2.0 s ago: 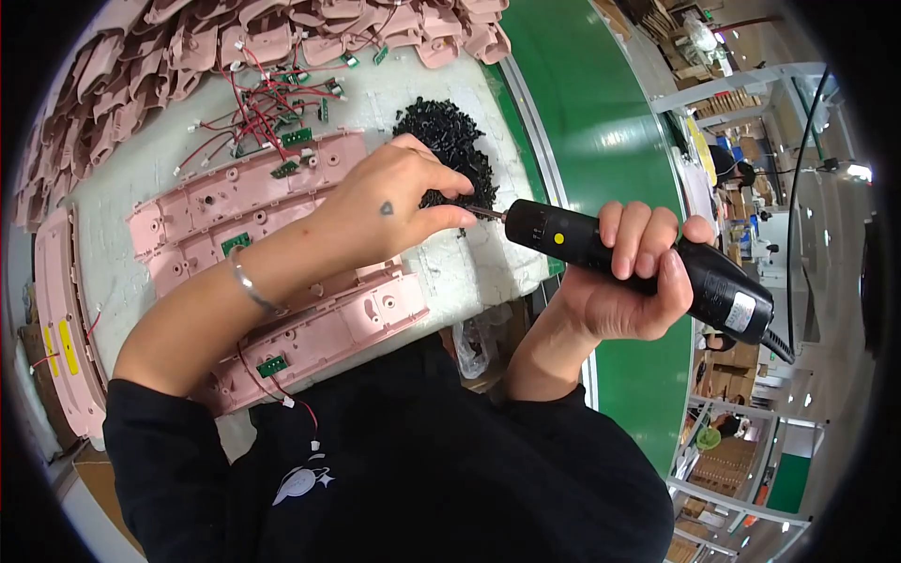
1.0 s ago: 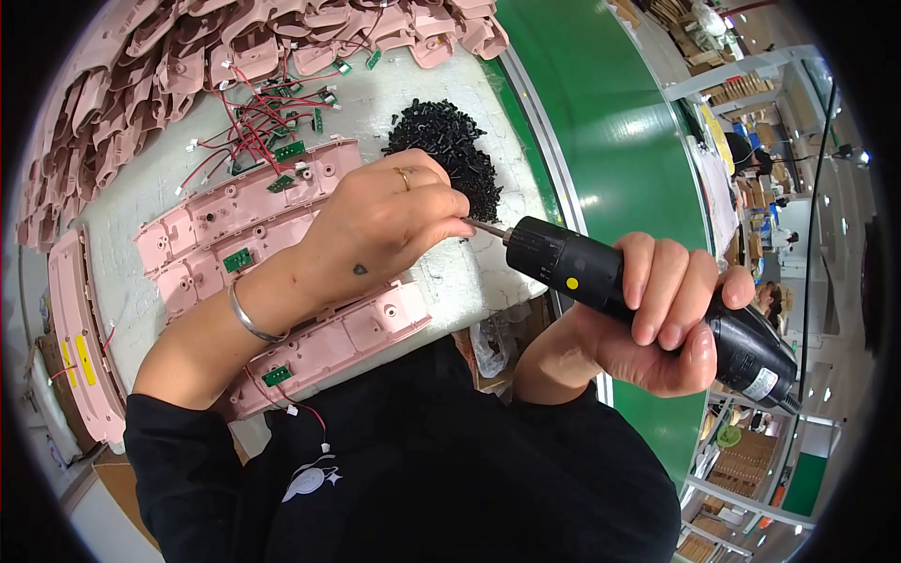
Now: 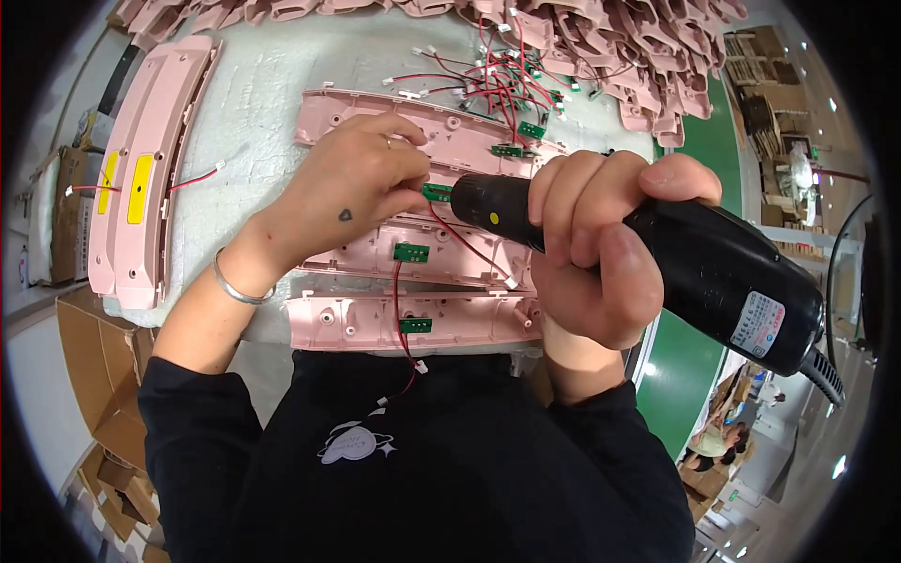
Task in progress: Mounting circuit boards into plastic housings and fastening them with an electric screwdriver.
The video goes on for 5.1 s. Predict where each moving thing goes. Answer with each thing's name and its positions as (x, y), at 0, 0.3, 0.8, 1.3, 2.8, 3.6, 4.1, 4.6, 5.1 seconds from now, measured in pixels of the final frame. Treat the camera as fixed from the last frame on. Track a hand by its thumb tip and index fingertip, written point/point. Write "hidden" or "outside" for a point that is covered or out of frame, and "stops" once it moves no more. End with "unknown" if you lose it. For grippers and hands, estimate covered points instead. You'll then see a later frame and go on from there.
black electric screwdriver: (648, 253) (619, 231) (593, 225) (600, 217) (588, 249) (550, 238) (696, 301) (710, 327) (732, 351)
left hand: (417, 200)/(417, 178) (421, 200)/(411, 182) (420, 198)/(419, 185) (425, 200)/(419, 177) (408, 146)/(422, 84) (386, 133)/(392, 89) (380, 134)/(390, 100) (404, 136)/(418, 91) (598, 255)/(616, 241)
right hand: (620, 238)/(666, 144) (568, 220)/(646, 145) (474, 224)/(555, 156) (611, 228)/(645, 104) (557, 246)/(642, 171) (442, 227)/(521, 168) (732, 334)/(788, 270) (707, 308)/(722, 285) (750, 352)/(773, 327)

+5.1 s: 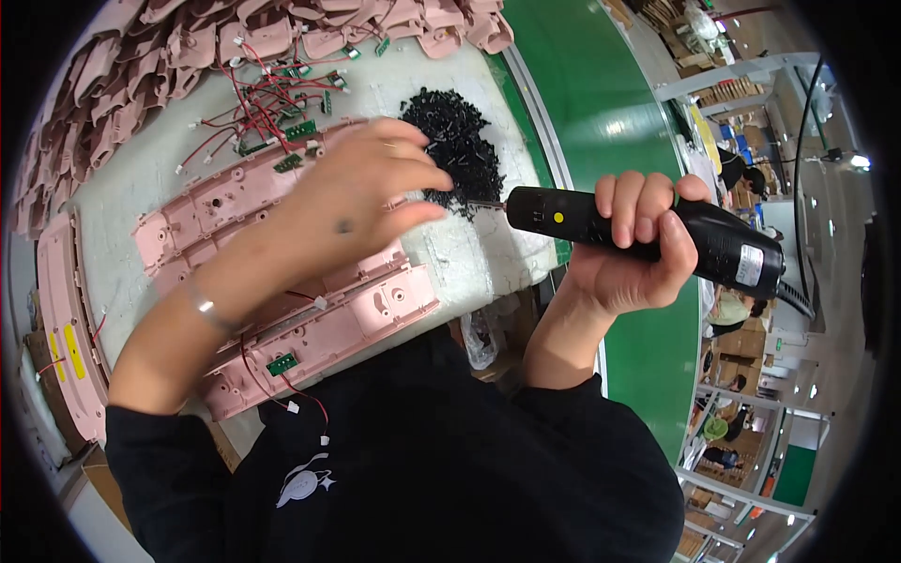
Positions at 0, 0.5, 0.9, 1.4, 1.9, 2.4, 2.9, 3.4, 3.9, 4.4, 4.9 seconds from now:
black electric screwdriver: (645, 232) (673, 225) (665, 237) (646, 272) (642, 246) (632, 241) (516, 184) (250, 100) (233, 119) (227, 126) (222, 133)
green circuit board with red wire: hidden hidden hidden (296, 131) (311, 91) (221, 28) (201, 193) (223, 194) (236, 198) stops
left hand: (425, 207)/(437, 182) (480, 181)/(479, 165) (479, 187)/(476, 170) (423, 207)/(449, 194) (285, 122)/(284, 127) (228, 40)/(228, 6) (199, 204)/(202, 187) (229, 202)/(221, 194) (233, 206)/(231, 197) (233, 208)/(232, 196) (225, 209)/(233, 195)
right hand: (673, 222)/(693, 174) (710, 237)/(731, 191) (711, 262)/(737, 215) (676, 302)/(716, 250) (658, 252)/(682, 198) (652, 245)/(671, 190) (546, 184)/(576, 55) (193, 119)/(219, 37) (193, 127)/(205, 49) (188, 142)/(195, 70) (165, 179)/(172, 127)

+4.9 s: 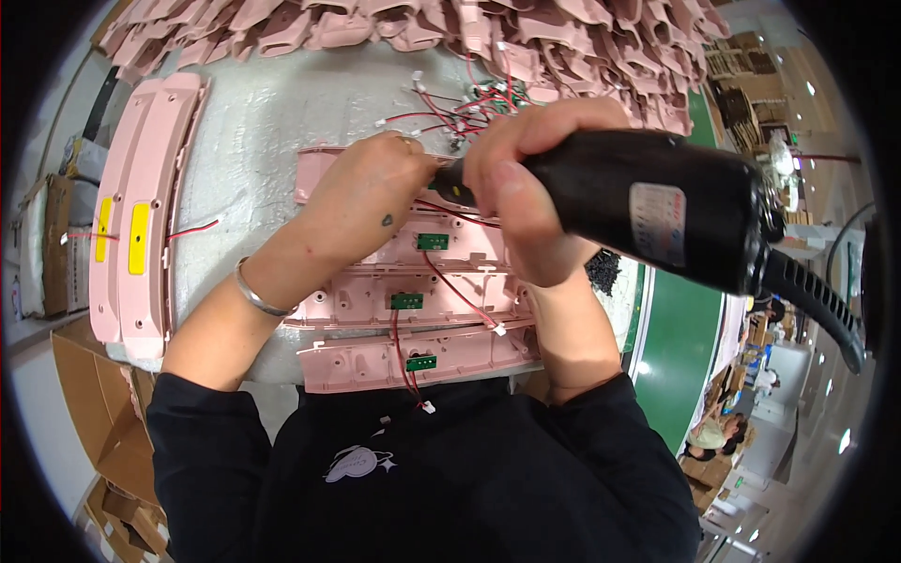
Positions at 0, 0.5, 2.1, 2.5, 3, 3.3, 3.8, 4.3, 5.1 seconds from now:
black electric screwdriver: (605, 190) (725, 307) (722, 364) (726, 360) (730, 371) (728, 361) (639, 176) (578, 128) (610, 180)
green circuit board with red wire: (434, 183) (417, 174) (404, 174) (404, 174) (404, 174) (404, 174) (419, 178) stops
left hand: (410, 187)/(424, 178) (402, 179)/(398, 170) (609, 292)/(617, 278) (617, 280)/(620, 270) (608, 288)/(609, 281) (551, 244)/(551, 230) (393, 184)/(390, 170) stops
right hand: (482, 155)/(532, 122) (716, 283)/(733, 245) (735, 361)/(757, 335) (742, 367)/(769, 343) (741, 392)/(767, 370) (750, 390)/(782, 363) (605, 147)/(618, 69) (505, 106)/(522, 51) (614, 173)/(628, 63)

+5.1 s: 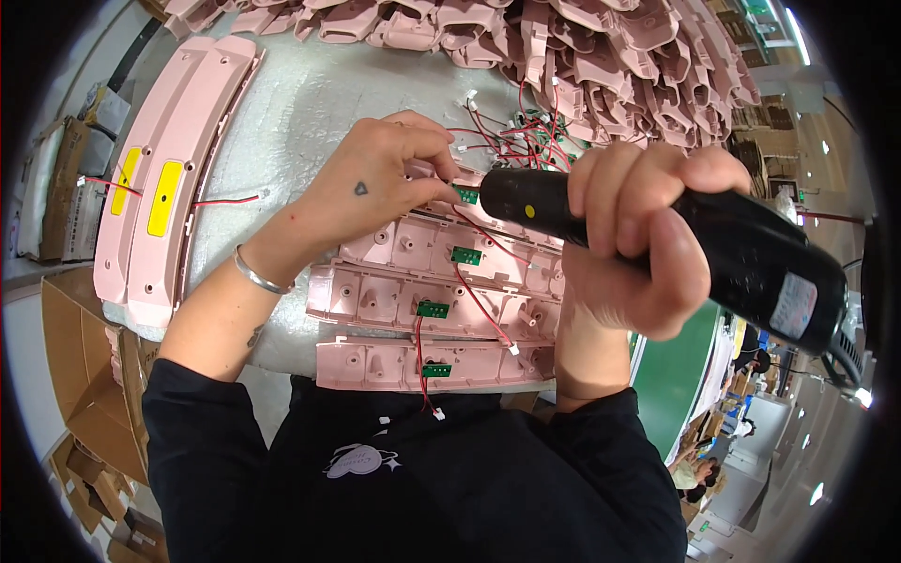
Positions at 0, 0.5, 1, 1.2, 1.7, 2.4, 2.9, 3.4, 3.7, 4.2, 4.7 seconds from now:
black electric screwdriver: (664, 236) (681, 282) (640, 219) (622, 213) (611, 210) (729, 353) (676, 337) (658, 305) (654, 312) stops
pink housing with circuit board: (436, 365) (436, 365) (436, 365) (436, 365) (436, 365) (436, 365) (436, 365) (436, 365) (427, 360) (453, 451) (484, 185)
green circuit board with red wire: hidden hidden hidden hidden hidden (533, 209) (549, 152) (550, 176) hidden hidden hidden
left hand: (437, 193)/(442, 179) (460, 204)/(464, 193) (449, 223)/(474, 138) (444, 238)/(468, 158) (445, 232)/(464, 163) (516, 200)/(535, 196) (533, 134)/(543, 133) (427, 200)/(442, 184) (396, 271)/(409, 252) (372, 265)/(385, 241) (481, 199)/(494, 131)
right hand: (670, 233)/(702, 153) (717, 324)/(782, 244) (611, 183)/(654, 143) (589, 187)/(614, 135) (516, 176)/(569, 142) (734, 336)/(744, 320) (680, 317)/(679, 310) (626, 318)/(658, 300) (495, 390)/(501, 374) (522, 458)/(551, 419) (524, 176)/(527, 170)

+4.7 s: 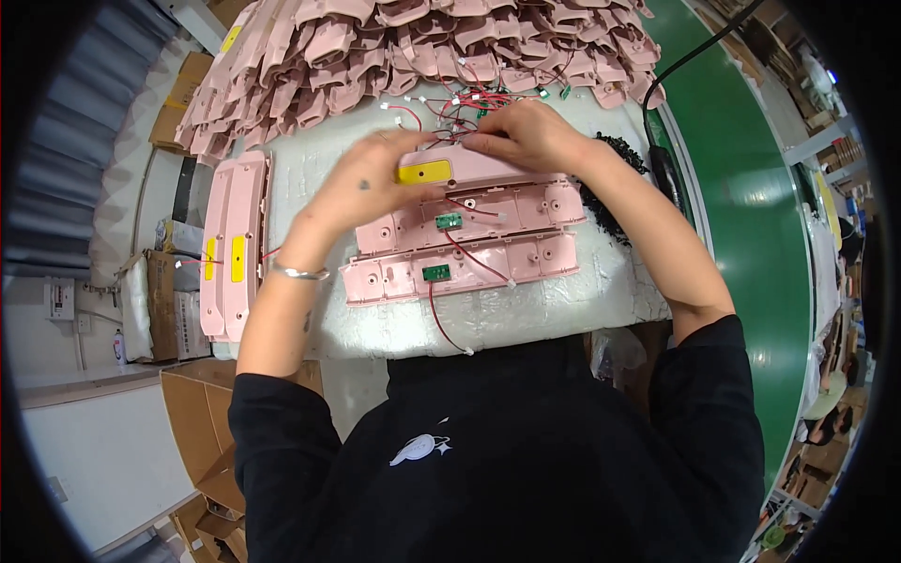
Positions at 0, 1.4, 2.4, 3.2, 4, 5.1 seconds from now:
pink housing with circuit board: (458, 169) (265, 160) (195, 261) (220, 242) hidden hidden
pink housing with circuit board: (469, 218) (478, 378) (467, 282) (247, 248) (245, 238) (245, 238)
pink housing with circuit board: (462, 189) (228, 161) (172, 270) hidden hidden hidden
empty pink plastic housing: hidden hidden hidden hidden outside (451, 208)
left hand: (436, 177)/(424, 126) (275, 204)/(278, 150) (197, 288)/(170, 251) (247, 271)/(191, 228) outside outside
right hand: (477, 144)/(486, 139) (600, 313)/(586, 290) (487, 298)/(439, 249) (287, 246)/(258, 245) outside (532, 243)/(496, 203)

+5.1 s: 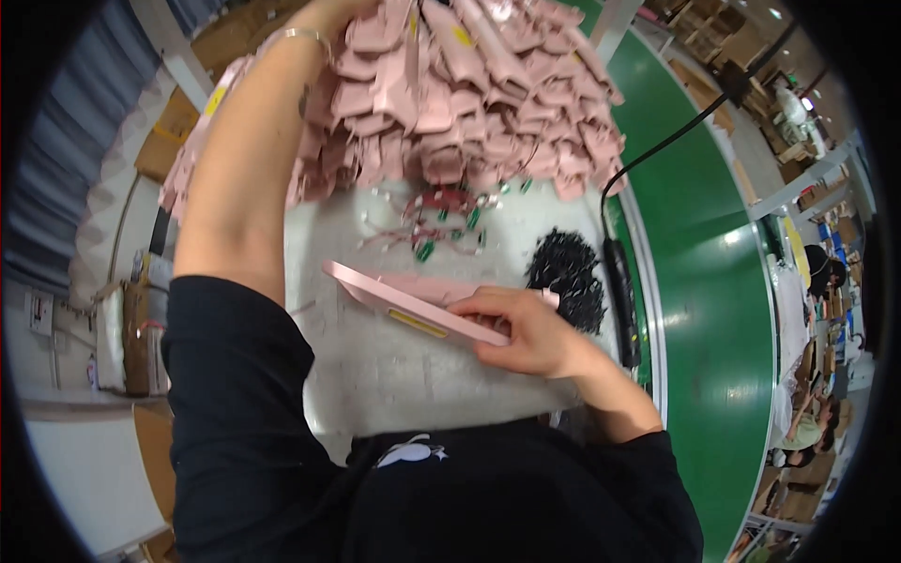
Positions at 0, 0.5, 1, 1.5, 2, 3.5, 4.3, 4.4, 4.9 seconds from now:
empty pink plastic housing: (418, 305) (426, 358) (426, 358) (426, 358) (426, 358) (409, 309) (442, 323) stops
empty pink plastic housing: (458, 291) (458, 291) (451, 258) (508, 250) (427, 311) (428, 263) (439, 281) stops
empty pink plastic housing: hidden hidden hidden (214, 300) (299, 355) (444, 362) stops
empty pink plastic housing: hidden hidden hidden (254, 310) (335, 373) (447, 402) stops
right hand: (484, 344)/(457, 306) (468, 356)/(459, 320) (505, 288)/(497, 235) (499, 256)/(487, 240) (460, 352)/(450, 302) (445, 302)/(438, 278) (521, 250)/(516, 228) (556, 243)/(548, 226) (637, 298)/(650, 278)

